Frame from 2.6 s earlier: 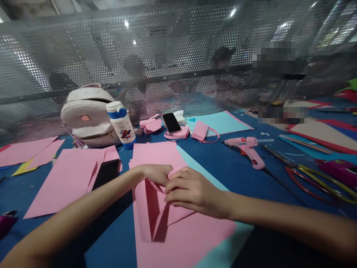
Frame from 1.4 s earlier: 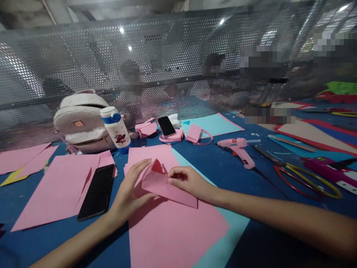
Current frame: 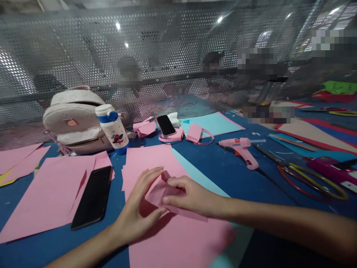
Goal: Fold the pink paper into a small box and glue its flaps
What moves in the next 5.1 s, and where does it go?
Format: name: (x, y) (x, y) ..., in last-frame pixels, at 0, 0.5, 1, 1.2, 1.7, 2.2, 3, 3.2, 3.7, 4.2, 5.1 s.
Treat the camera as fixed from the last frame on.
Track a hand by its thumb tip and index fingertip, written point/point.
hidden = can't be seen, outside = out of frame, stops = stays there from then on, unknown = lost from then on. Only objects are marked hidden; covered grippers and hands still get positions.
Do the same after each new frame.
folded pink paper box: (167, 195) (174, 199) (173, 198) (171, 195) (164, 186) (160, 179) (167, 187) (169, 191) (170, 192) (162, 189) (155, 191)
left hand: (166, 206)/(162, 172) (163, 204)/(166, 183) (156, 198)/(162, 204) (153, 194)/(156, 198) (150, 190)/(154, 194) (152, 186)/(154, 187) (155, 191)/(155, 190) (154, 191)/(151, 194) (154, 193)/(150, 195) (160, 197)/(158, 177) (161, 198)/(152, 214)
right hand: (162, 201)/(164, 200) (168, 197)/(158, 195) (170, 192)/(158, 185) (171, 192)/(159, 190) (171, 206)/(159, 194) (173, 188)/(167, 188) (174, 202)/(162, 200) (175, 204)/(157, 193) (176, 205)/(160, 198) (176, 191)/(170, 198) (161, 183)/(159, 183)

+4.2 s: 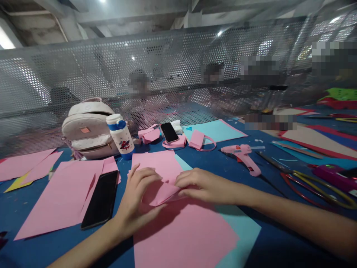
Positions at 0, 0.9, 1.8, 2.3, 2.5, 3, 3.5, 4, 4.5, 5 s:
folded pink paper box: (165, 191) (158, 193) (153, 192) (158, 192) (161, 196) (157, 198) (155, 200) (150, 198) (147, 182) (156, 184)
left hand: (163, 199)/(162, 180) (164, 200)/(156, 214) (154, 183)/(141, 198) (160, 195)/(153, 195) (163, 225)/(151, 207) (160, 224)/(155, 210) (161, 223)/(160, 206) (159, 200)/(152, 214) (152, 188)/(154, 169) (151, 184)/(157, 176)
right hand: (177, 194)/(172, 200) (164, 184)/(162, 185) (155, 185)/(155, 191) (164, 186)/(166, 192) (168, 189)/(170, 195) (162, 194)/(168, 200) (158, 202)/(168, 205) (154, 198)/(160, 196) (151, 190)/(157, 188) (157, 177)/(157, 179)

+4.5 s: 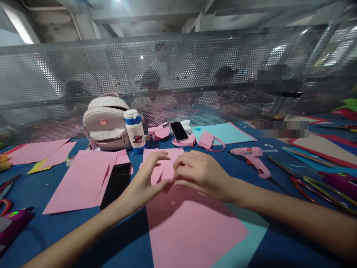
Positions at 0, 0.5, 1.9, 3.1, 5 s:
folded pink paper box: (167, 173) (174, 175) (183, 184) (182, 211) (160, 180)
left hand: (172, 179)/(174, 162) (169, 175)/(176, 169) (164, 169)/(165, 161) (169, 167)/(170, 171) unknown
right hand: (172, 180)/(176, 179) (175, 170)/(175, 172) (176, 168)/(176, 167) (179, 173)/(174, 172) (182, 165)/(172, 164)

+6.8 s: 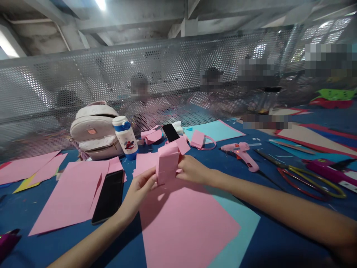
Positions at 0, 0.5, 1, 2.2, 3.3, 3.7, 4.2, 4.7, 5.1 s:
folded pink paper box: (170, 160) (189, 184) (169, 160) (168, 176) (161, 169) (161, 169) (160, 171) (170, 182) (164, 177)
left hand: (160, 173)/(165, 166) (166, 192)/(164, 170) (159, 177)/(159, 165) (160, 185)/(163, 169) (155, 177)/(156, 165) (154, 177)/(158, 169) (157, 180)/(153, 160) (161, 197)/(163, 168) (159, 186)/(161, 164)

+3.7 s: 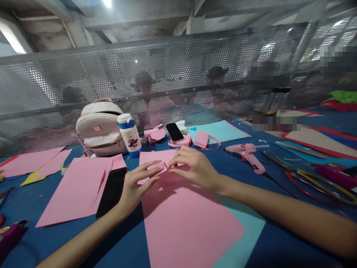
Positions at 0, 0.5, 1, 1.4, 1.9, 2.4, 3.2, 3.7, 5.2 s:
folded pink paper box: (166, 168) (165, 170) (175, 182) (169, 176) (179, 179) (176, 186) (177, 191) (180, 198) (155, 214)
left hand: (159, 176)/(163, 168) (161, 179)/(158, 158) (166, 196)/(168, 167) (164, 185)/(167, 163) (160, 179)/(170, 169) (159, 174)/(166, 169) (159, 174)/(163, 173) (159, 174)/(159, 177) unknown
right hand: (169, 168)/(169, 170) (168, 170)/(167, 172) (174, 173)/(174, 174) (174, 168)/(171, 170) (170, 159)/(169, 161) (167, 171)/(166, 173) (166, 173)/(165, 175) (166, 173)/(166, 179) (171, 193)/(172, 190)

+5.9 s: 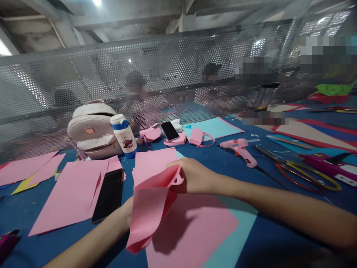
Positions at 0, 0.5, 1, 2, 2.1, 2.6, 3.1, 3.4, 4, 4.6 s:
folded pink paper box: (153, 205) (156, 158) (155, 162) (166, 167) (166, 167) (164, 169) (164, 175) (176, 186) (189, 204) (183, 200)
right hand: (171, 187)/(173, 187) (168, 168)/(164, 164) (162, 173)/(160, 165) (161, 176)/(164, 181) (162, 176)/(164, 181) (162, 179)/(167, 183) (170, 203)/(174, 217) (186, 185)/(166, 174) (177, 198)/(160, 175) (178, 194)/(161, 175)

